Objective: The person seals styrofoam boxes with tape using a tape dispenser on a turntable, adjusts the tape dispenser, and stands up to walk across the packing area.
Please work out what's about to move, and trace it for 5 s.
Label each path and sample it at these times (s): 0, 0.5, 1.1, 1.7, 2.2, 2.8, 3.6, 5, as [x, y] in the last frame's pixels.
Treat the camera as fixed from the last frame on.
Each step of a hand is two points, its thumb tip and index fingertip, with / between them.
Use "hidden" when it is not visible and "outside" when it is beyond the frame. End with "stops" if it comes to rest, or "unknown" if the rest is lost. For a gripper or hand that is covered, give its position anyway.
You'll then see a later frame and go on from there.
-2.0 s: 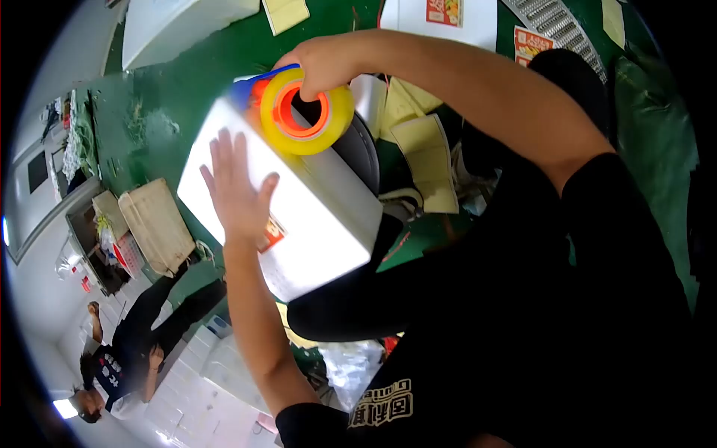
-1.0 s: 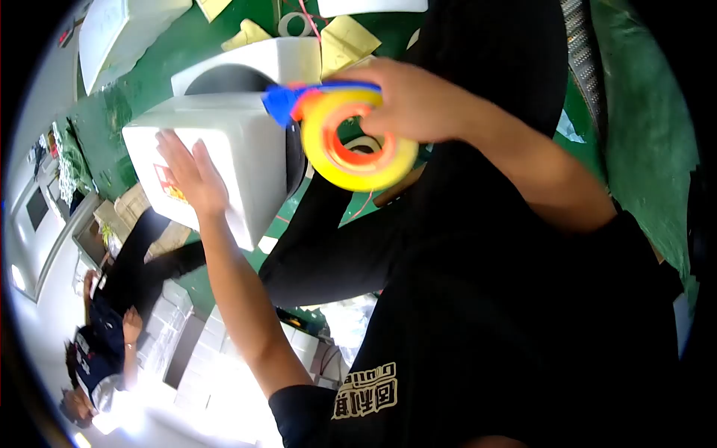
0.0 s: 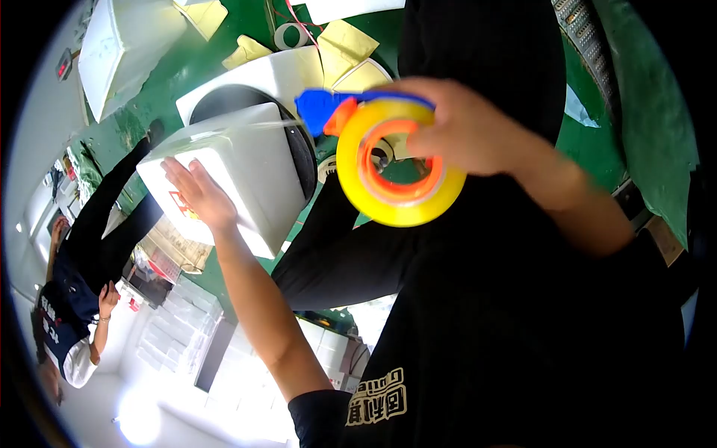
blue and orange tape dispenser with yellow tape roll: [392, 156] [442, 225] [377, 249] [417, 197] [330, 233] [169, 105] [147, 126] [302, 170]
white foam box with taped, labelled lid: [224, 177] [257, 210] [232, 192] [227, 186] [220, 180] [209, 207] [169, 217] [209, 233]
black round turntable: [263, 118] [302, 159] [305, 144] [305, 144] [305, 144] [305, 144] [305, 144] [243, 138]
left hand: [192, 163]/[169, 158] [226, 199]/[195, 188] [156, 170]/[175, 166] [154, 161]/[171, 160] [148, 160]/[162, 162] [179, 223]/[190, 222] [202, 259]/[199, 240] [120, 244]/[113, 234]
right hand: [408, 146]/[374, 102] [463, 216]/[433, 169] [397, 244]/[364, 208] [441, 182]/[401, 143] [321, 224]/[297, 224] [171, 118]/[190, 80] [151, 125]/[142, 128] [308, 172]/[284, 122]

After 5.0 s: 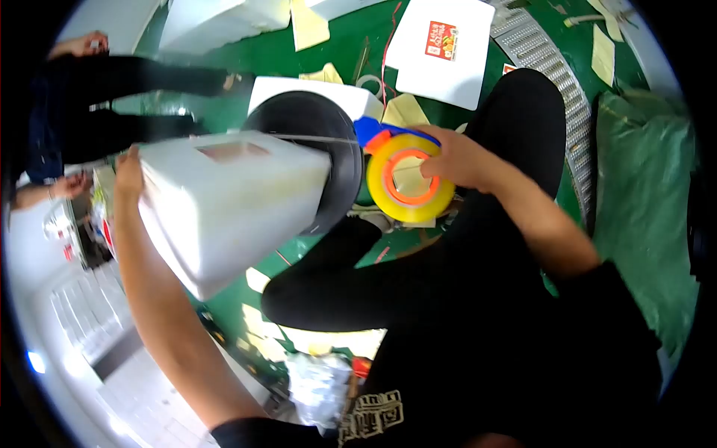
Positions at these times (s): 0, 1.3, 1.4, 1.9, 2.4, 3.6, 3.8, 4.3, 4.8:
blue and orange tape dispenser with yellow tape roll: [407, 172] [426, 294] [402, 305] [305, 76] [274, 113] [294, 86] [279, 117] [390, 160] [348, 127]
white foam box with taped, labelled lid: [226, 207] [283, 184] [274, 176] [253, 178] [254, 192] [257, 184] [254, 183] [264, 196] [249, 189]
black round turntable: [314, 140] hidden hidden [321, 123] [321, 123] [321, 123] [321, 123] [308, 125] [314, 136]
left hand: [136, 155]/[134, 142] [203, 132]/[183, 106] [193, 120]/[175, 101] [236, 209]/[248, 193] [219, 226]/[233, 209] [245, 175]/[233, 141] [246, 175]/[233, 142] [230, 160]/[222, 138] [232, 161]/[199, 131]
right hand: [421, 172]/[405, 136] [438, 287]/[404, 280] [412, 292]/[377, 285] [319, 82]/[305, 65] [285, 113]/[271, 109] [299, 79]/[294, 67] [280, 110]/[268, 96] [398, 149]/[366, 138] [359, 119]/[336, 107]

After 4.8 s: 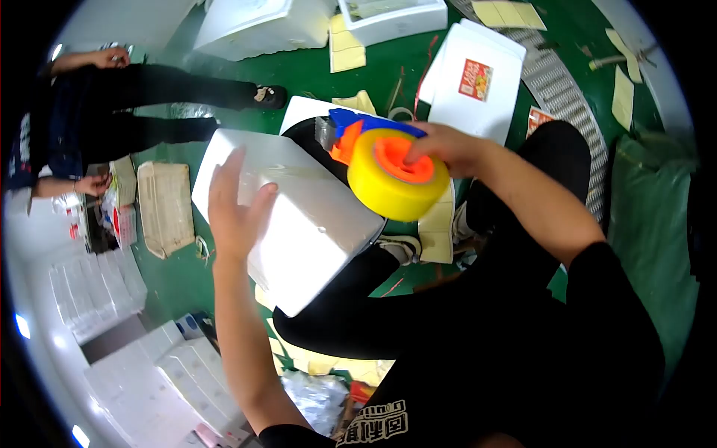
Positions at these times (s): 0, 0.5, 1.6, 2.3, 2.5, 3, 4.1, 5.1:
blue and orange tape dispenser with yellow tape roll: [392, 167] [400, 274] [452, 284] [441, 325] [446, 344] [462, 334] [404, 282] [379, 164]
white foam box with taped, labelled lid: [287, 215] [239, 273] [295, 224] [284, 220] stops
left hand: [275, 185]/[242, 148] [297, 240]/[302, 214] [222, 212]/[227, 204] [368, 272]/[382, 272] [387, 292]/[394, 294] [376, 345]/[374, 345] [397, 361]/[399, 361] [295, 360]/[293, 367]
right hand: [405, 161]/[381, 145] [411, 263]/[379, 229] [460, 263]/[411, 285] [456, 322]/[414, 288] [460, 340]/[415, 300] [457, 331]/[422, 318] [418, 287]/[405, 251] [389, 155]/[373, 146]

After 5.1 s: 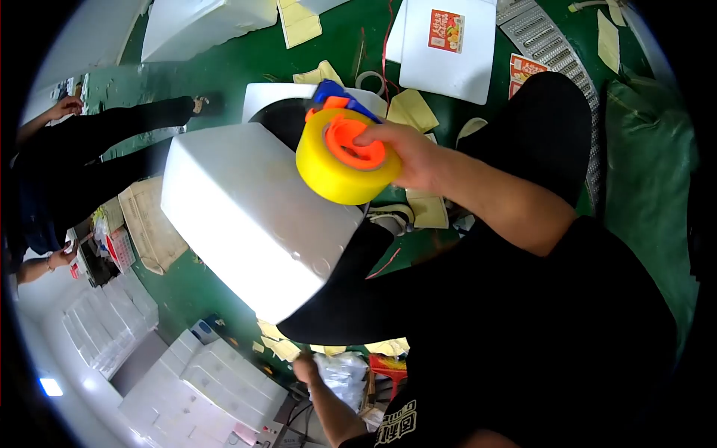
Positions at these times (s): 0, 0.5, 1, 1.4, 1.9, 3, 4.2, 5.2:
blue and orange tape dispenser with yellow tape roll: [346, 148] [265, 125] [395, 144] [434, 214] [427, 256] [306, 92] [349, 154] [331, 300]
white foam box with taped, labelled lid: [262, 218] [260, 212] [286, 222] [256, 200] [283, 187] [247, 211] [245, 204] [242, 246]
black round turntable: [282, 121] [282, 121] [280, 144] [327, 148] [381, 214] [316, 161] stops
left hand: [308, 349]/[307, 357] [251, 238]/[230, 177] [227, 193]/[203, 173] [188, 222]/[186, 241] [266, 146]/[239, 107] [185, 240]/[209, 229] [247, 216]/[214, 200] [318, 338]/[265, 293]
right hand: [355, 137]/[336, 127] [263, 116]/[255, 115] [407, 133]/[372, 113] [449, 213]/[424, 173] [440, 252]/[417, 215] [298, 109]/[319, 90] [364, 169]/[343, 133] [365, 258]/[362, 243]

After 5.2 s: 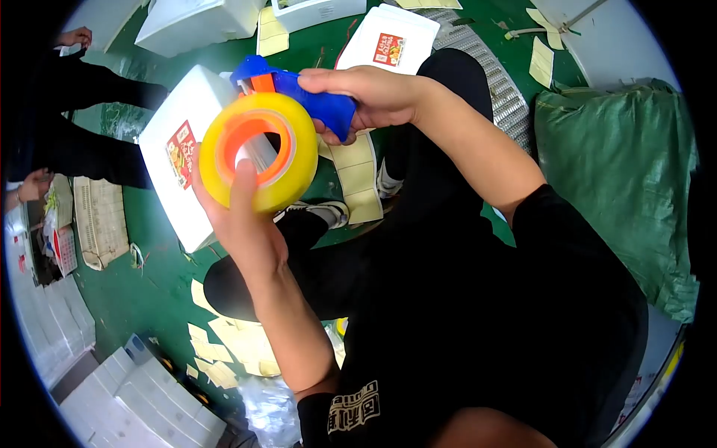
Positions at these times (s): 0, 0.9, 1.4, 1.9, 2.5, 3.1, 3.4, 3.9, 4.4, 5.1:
blue and orange tape dispenser with yellow tape roll: [264, 141] [272, 152] [285, 144] [271, 153] [295, 155] [322, 177] [320, 190] [324, 203] [345, 213] [365, 215]
left hand: [245, 161]/[207, 145] [234, 204]/[242, 151] [249, 199]/[241, 149] [257, 197]/[213, 164] [315, 201]/[228, 186] [262, 173]/[235, 137] [282, 154]/[273, 121] [282, 158]/[274, 149] [272, 158]/[269, 161] [297, 166]/[298, 148]
right hand: [300, 83]/[298, 105] [319, 93]/[281, 107] [336, 77]/[299, 94] [315, 126]/[299, 105] [306, 179]/[312, 95] [341, 188]/[307, 143] [342, 203]/[306, 159] [349, 215]/[307, 165] [368, 219]/[314, 190] [376, 215]/[336, 222]

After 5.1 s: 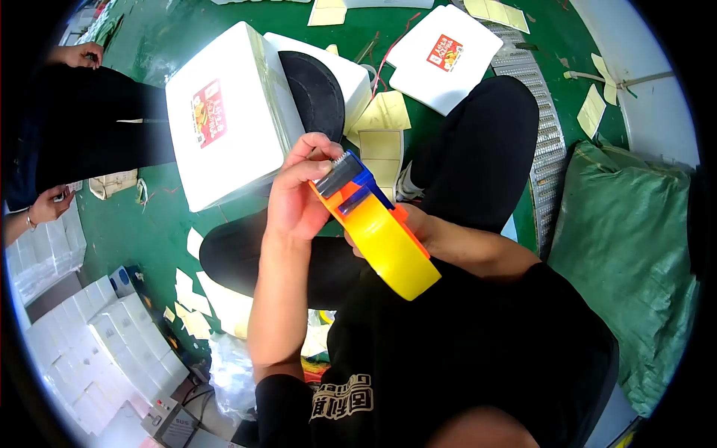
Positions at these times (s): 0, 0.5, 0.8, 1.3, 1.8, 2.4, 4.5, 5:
blue and orange tape dispenser with yellow tape roll: [379, 232] [383, 226] [392, 173] [403, 143] [424, 137] [590, 67] hidden hidden
white foam box with taped, labelled lid: [230, 115] [230, 115] [237, 108] [254, 106] [262, 105] [263, 117] stops
left hand: [322, 166]/[327, 146] [309, 164]/[318, 160] [221, 188]/[215, 182] [252, 120]/[234, 93] [288, 139]/[257, 100] [425, 65]/[417, 58] unknown
right hand: [390, 233]/[347, 226] [393, 220]/[355, 222] [404, 177]/[372, 168] [421, 149]/[387, 137] [440, 144]/[415, 132] [593, 75]/[582, 58] unknown

